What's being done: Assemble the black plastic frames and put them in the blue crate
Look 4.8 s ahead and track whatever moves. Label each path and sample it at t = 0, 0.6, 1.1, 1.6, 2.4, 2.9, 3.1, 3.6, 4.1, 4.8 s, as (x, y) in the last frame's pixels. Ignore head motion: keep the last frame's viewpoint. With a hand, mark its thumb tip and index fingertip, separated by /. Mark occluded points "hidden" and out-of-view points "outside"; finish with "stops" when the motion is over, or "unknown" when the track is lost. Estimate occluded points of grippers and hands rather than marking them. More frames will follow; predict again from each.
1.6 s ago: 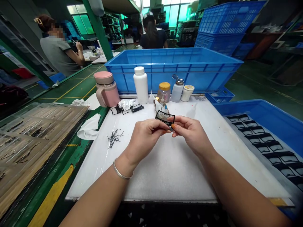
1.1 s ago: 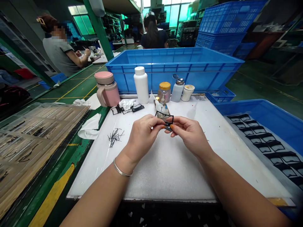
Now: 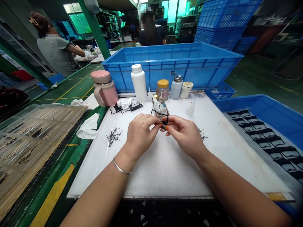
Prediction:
left hand: (161, 124)/(161, 125) (161, 124)/(161, 126) (158, 120)/(154, 111) (158, 119)/(153, 109) (158, 120)/(154, 109) (159, 119)/(154, 110) (159, 119)/(154, 110) (158, 118)/(153, 110) (162, 120)/(156, 109) (167, 122)/(157, 109)
right hand: (166, 126)/(161, 119) (166, 125)/(161, 120) (166, 123)/(163, 119) (165, 125)/(161, 120) (165, 125)/(162, 120) (164, 124)/(163, 124) (165, 124)/(165, 125) (166, 125)/(163, 119) (167, 127)/(163, 120) (167, 129)/(164, 123)

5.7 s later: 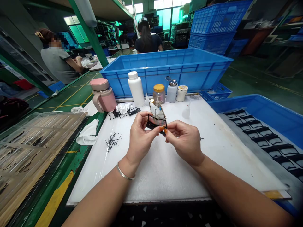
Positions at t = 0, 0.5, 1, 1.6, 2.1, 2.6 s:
left hand: (164, 126)/(153, 116) (160, 125)/(151, 115) (156, 121)/(153, 115) (159, 124)/(155, 115) (150, 116)/(143, 108) (87, 117)/(84, 112)
right hand: (164, 130)/(162, 130) (162, 128)/(159, 126) (163, 126)/(159, 122) (162, 126)/(159, 127) (165, 124)/(161, 125) (165, 128)/(165, 130)

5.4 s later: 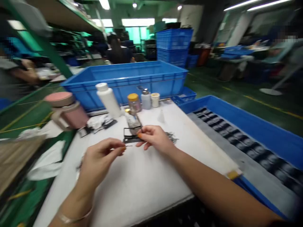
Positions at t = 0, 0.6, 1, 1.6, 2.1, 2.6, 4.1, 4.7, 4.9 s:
black plastic frame: (133, 136) (128, 138) (129, 139) (129, 141) stops
left hand: (124, 147)/(122, 147) (120, 144)/(124, 142) (120, 145)/(125, 143) (119, 145)/(125, 144) (120, 145)/(126, 144) (120, 144)/(125, 144) (124, 143)/(122, 141) stops
right hand: (136, 135)/(137, 135) (132, 139)/(133, 139) (130, 142)/(135, 139) (131, 143)/(129, 141) (131, 142)/(130, 140) (131, 143)/(130, 141) (130, 144)/(131, 143) (132, 146)/(131, 143) (132, 145)/(131, 142)

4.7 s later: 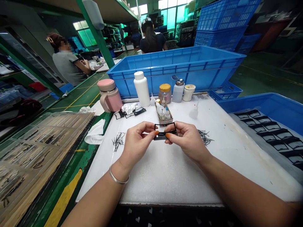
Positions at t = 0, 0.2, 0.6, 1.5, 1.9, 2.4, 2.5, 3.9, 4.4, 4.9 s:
black plastic frame: (165, 131) (164, 131) (164, 131) (163, 131) (163, 131) (162, 131) (165, 132) (168, 129) (158, 124) (158, 127)
left hand: (159, 131)/(156, 130) (159, 132)/(156, 130) (159, 131)/(156, 129) (159, 131)/(156, 129) (159, 131)/(156, 129) (158, 131)/(156, 130) (158, 132)/(157, 131) (163, 138)/(159, 122) (154, 130)/(154, 127) (160, 134)/(161, 129)
right hand: (166, 135)/(165, 132) (166, 135)/(165, 132) (166, 135)/(165, 131) (165, 133)/(165, 132) (164, 131)/(164, 132) (163, 134)/(164, 132) (163, 134)/(164, 132) (172, 123)/(173, 132) (175, 123)/(171, 125) unknown

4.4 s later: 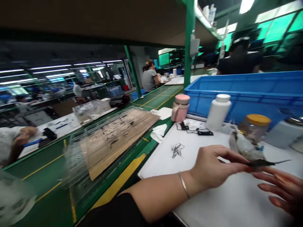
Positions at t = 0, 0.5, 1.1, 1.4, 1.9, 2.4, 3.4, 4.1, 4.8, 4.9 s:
black plastic frame: (264, 164) (255, 167) (257, 175) (258, 174) (248, 160) (243, 156) (248, 160) (250, 162) stops
translucent glue squeeze bottle: outside outside outside outside outside outside outside stops
left hand: (259, 169)/(250, 164) (263, 178)/(255, 170) (258, 182)/(256, 179) (258, 180)/(256, 181) (247, 164)/(244, 164) (243, 162)/(240, 162) (247, 165)/(245, 167) (247, 166)/(247, 168) stops

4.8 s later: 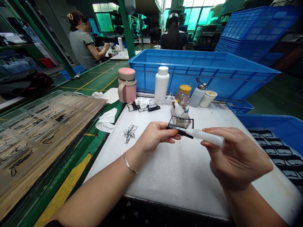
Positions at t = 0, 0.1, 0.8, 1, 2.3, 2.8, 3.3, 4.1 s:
black plastic frame: (181, 126) (181, 126) (181, 126) (181, 126) (177, 122) (177, 122) (178, 123) (176, 121)
translucent glue squeeze bottle: (207, 137) (207, 137) (207, 137) (207, 137) hidden (219, 139) (219, 140) hidden
left hand: (180, 131)/(180, 131) (180, 131)/(180, 131) (181, 131)/(180, 131) (180, 130)/(180, 131) (177, 128)/(177, 129) (178, 128)/(177, 129) (178, 128)/(177, 129) (176, 126)/(175, 127)

